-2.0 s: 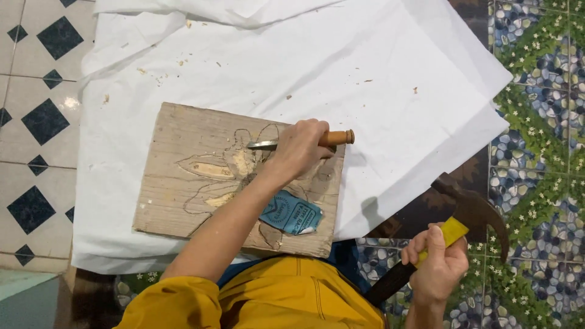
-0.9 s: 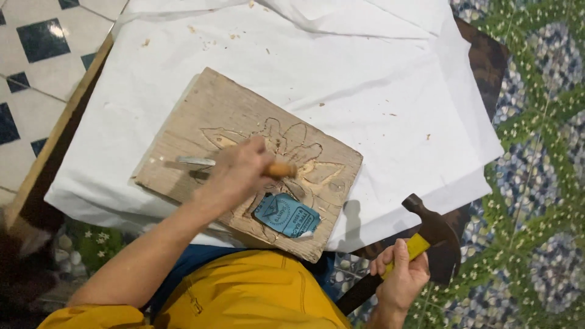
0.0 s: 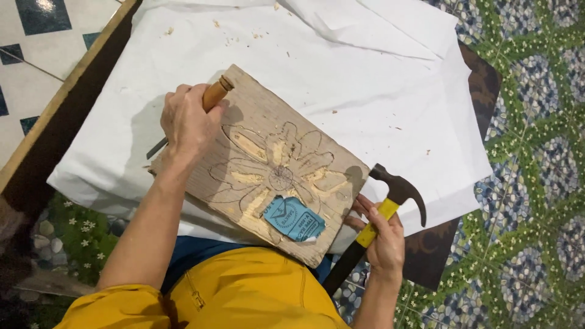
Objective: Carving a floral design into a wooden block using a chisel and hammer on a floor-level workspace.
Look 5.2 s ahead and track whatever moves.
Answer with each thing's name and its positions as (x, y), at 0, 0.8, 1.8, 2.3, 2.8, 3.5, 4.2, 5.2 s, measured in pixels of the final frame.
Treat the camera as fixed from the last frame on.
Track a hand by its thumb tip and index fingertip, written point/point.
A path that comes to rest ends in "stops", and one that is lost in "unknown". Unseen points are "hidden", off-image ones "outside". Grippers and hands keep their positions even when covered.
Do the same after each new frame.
wood-handled chisel: (190, 119) (281, 185) (421, 163) (413, 173) (417, 179) (406, 181) (414, 184) (410, 191)
yellow and black claw hammer: (376, 224) (366, 226) (377, 236) (375, 233) (372, 235) (465, 263) (480, 242) (473, 255)
left hand: (221, 108)/(212, 93) (308, 208)/(326, 181) (441, 181)/(451, 162) (430, 192)/(436, 171) (437, 200)/(445, 178) (423, 200)/(426, 188) (431, 202)/(429, 195) (424, 211)/(428, 201)
right hand: (374, 210)/(375, 207) (365, 211)/(368, 211) (377, 219)/(380, 211) (372, 219)/(374, 212) (371, 219)/(372, 213) (455, 264)/(453, 250) (463, 236)/(464, 220) (455, 246)/(454, 243)

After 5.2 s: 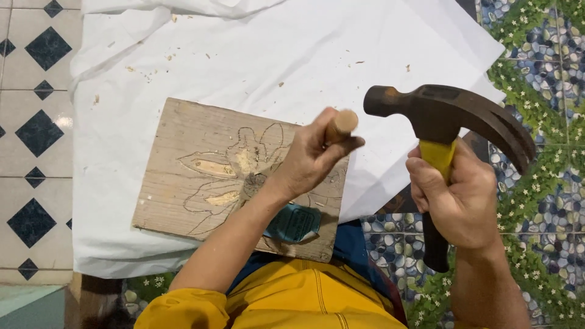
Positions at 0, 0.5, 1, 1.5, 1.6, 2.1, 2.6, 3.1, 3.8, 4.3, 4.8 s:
wood-handled chisel: (333, 133) (336, 133) (327, 131) (322, 124) (323, 126) (325, 134) (299, 123) (315, 130) (319, 141) (320, 145) (323, 146)
yellow and black claw hammer: (437, 163) (493, 166) (468, 169) (453, 173) (450, 174) (416, 164) (465, 166) (429, 170) (435, 184) (433, 185) (441, 185)
left hand: (358, 145)/(357, 133) (362, 142)/(356, 134) (351, 140)/(353, 132) (348, 133)/(345, 127) (350, 137)/(344, 131) (353, 142)/(350, 141) (329, 130)/(324, 128) (341, 138)/(334, 137) (346, 149)/(337, 151) (346, 150)/(342, 147) (349, 153)/(342, 154)
right hand: (413, 164)/(412, 160) (451, 166)/(456, 170) (439, 180)/(438, 187) (427, 174)/(427, 173) (425, 175)/(424, 174) (397, 178)/(389, 165) (436, 168)/(437, 169) (407, 178)/(406, 173) (407, 192)/(406, 185) (405, 194)/(402, 188) (410, 195)/(408, 196)

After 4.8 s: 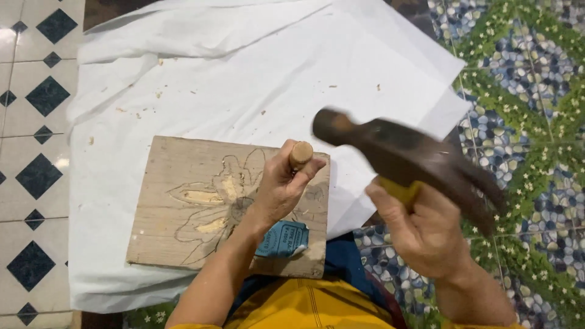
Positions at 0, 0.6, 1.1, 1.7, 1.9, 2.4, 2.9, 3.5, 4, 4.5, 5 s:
wood-handled chisel: (298, 160) (273, 145) (286, 149) (290, 152) (292, 152) (269, 138) (335, 165) (334, 159) (327, 147) (337, 153) (341, 165)
yellow and black claw hammer: (402, 187) (401, 187) (391, 186) (374, 187) (385, 183) (407, 172) (420, 196) (432, 198) (432, 193) (443, 210) (440, 227)
left hand: (322, 165)/(317, 166) (301, 150)/(295, 150) (313, 153)/(304, 157) (314, 158)/(314, 153) (317, 159)/(315, 151) (293, 146)/(292, 139) (363, 173)/(374, 149) (357, 166)/(359, 146) (348, 150)/(351, 131) (359, 160)/(360, 140) (365, 170)/(365, 156)
right hand: (376, 199)/(375, 200) (381, 191)/(381, 190) (373, 186)/(370, 192) (357, 198)/(355, 194) (358, 200)/(357, 197) (390, 190)/(383, 180) (409, 188)/(405, 186) (424, 186)/(422, 192) (423, 182)/(424, 201) (430, 193)/(437, 226) (429, 221)/(430, 249)

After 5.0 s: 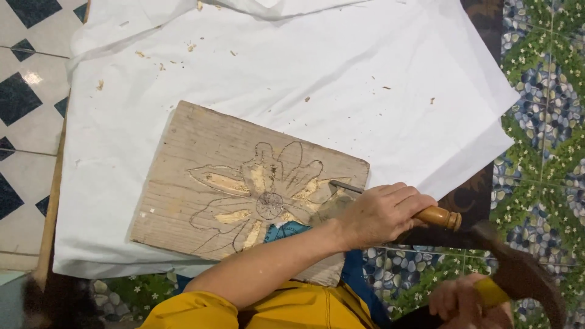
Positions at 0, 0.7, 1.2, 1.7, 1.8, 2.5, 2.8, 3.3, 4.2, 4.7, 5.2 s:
wood-handled chisel: (396, 202) (393, 207) (389, 203) (383, 200) (384, 200) (393, 201) (395, 204) (387, 205) (394, 203) (397, 197) (395, 188)
yellow and black claw hammer: (483, 294) (467, 297) (464, 287) (451, 281) (458, 280) (471, 282) (467, 278) (464, 277) (465, 277) (472, 274) (469, 259)
left hand: (423, 217)/(431, 203) (419, 218)/(427, 212) (416, 212)/(417, 212) (410, 207)/(410, 209) (415, 210)/(414, 210) (417, 213)/(423, 211) (421, 217)/(427, 214) (408, 216)/(422, 210) (414, 215)/(431, 209) (420, 212)/(435, 196) (420, 197)/(431, 182)
right hand: (472, 285)/(463, 311) (455, 283)/(453, 291) (453, 277)/(450, 271) (436, 272)/(438, 275) (445, 270)/(449, 270) (458, 269)/(458, 269) (473, 309)/(453, 291) (447, 270)/(446, 264) (452, 271)/(447, 265) (476, 295)/(469, 295) (461, 242)/(460, 249)

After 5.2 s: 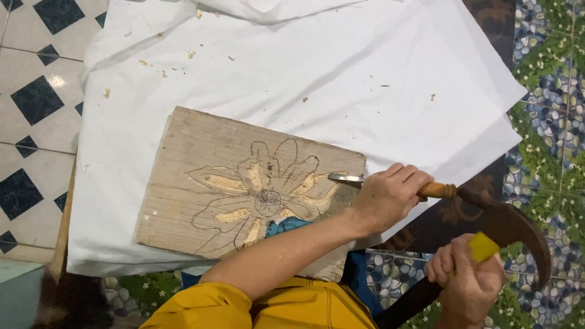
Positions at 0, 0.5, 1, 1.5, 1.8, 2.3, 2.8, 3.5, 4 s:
wood-handled chisel: (392, 185) (388, 185) (383, 182) (382, 181) (378, 179) (388, 183) (381, 183) (288, 153) (291, 173)
yellow and black claw hammer: (468, 256) (453, 242) (457, 242) (474, 249) (458, 240) (467, 248) (455, 247) (448, 249) (437, 252)
left hand: (418, 194)/(428, 178) (411, 192)/(421, 175) (418, 182)/(415, 178) (406, 187)/(416, 174) (406, 175)/(409, 170) (411, 191)/(421, 179) (406, 181)/(406, 181) (326, 148)/(318, 155) (319, 168)/(318, 165)
right hand: (460, 239)/(458, 246) (446, 226)/(442, 227) (450, 227)/(446, 229) (474, 230)/(467, 245) (451, 225)/(446, 227) (464, 231)/(461, 235) (450, 231)/(444, 235) (443, 235)/(439, 231) (428, 239)/(426, 233)

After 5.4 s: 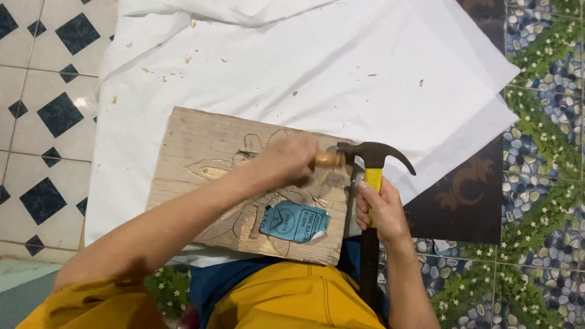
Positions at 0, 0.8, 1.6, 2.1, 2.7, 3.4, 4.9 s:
wood-handled chisel: (291, 157) (286, 158) (294, 157) (255, 137) (242, 108) (246, 108) (250, 108)
yellow and black claw hammer: (371, 203) (375, 194) (379, 191) (404, 182) (405, 152) (372, 149) (372, 149)
blue sandpaper piece: (294, 222) (294, 222) (294, 222) (294, 222) (294, 222) (301, 190) (321, 156)
left hand: (305, 174)/(307, 158) (314, 161)/(310, 146) (319, 163)/(320, 149) (278, 128)/(278, 118) (276, 102)/(269, 87) (276, 100)/(271, 96) (282, 100)/(275, 96)
right hand: (362, 182)/(361, 187) (367, 179)/(365, 187) (373, 177)/(371, 184) (404, 162)/(394, 166) (392, 134)/(406, 120) (310, 189)/(297, 176) (324, 156)/(322, 154)

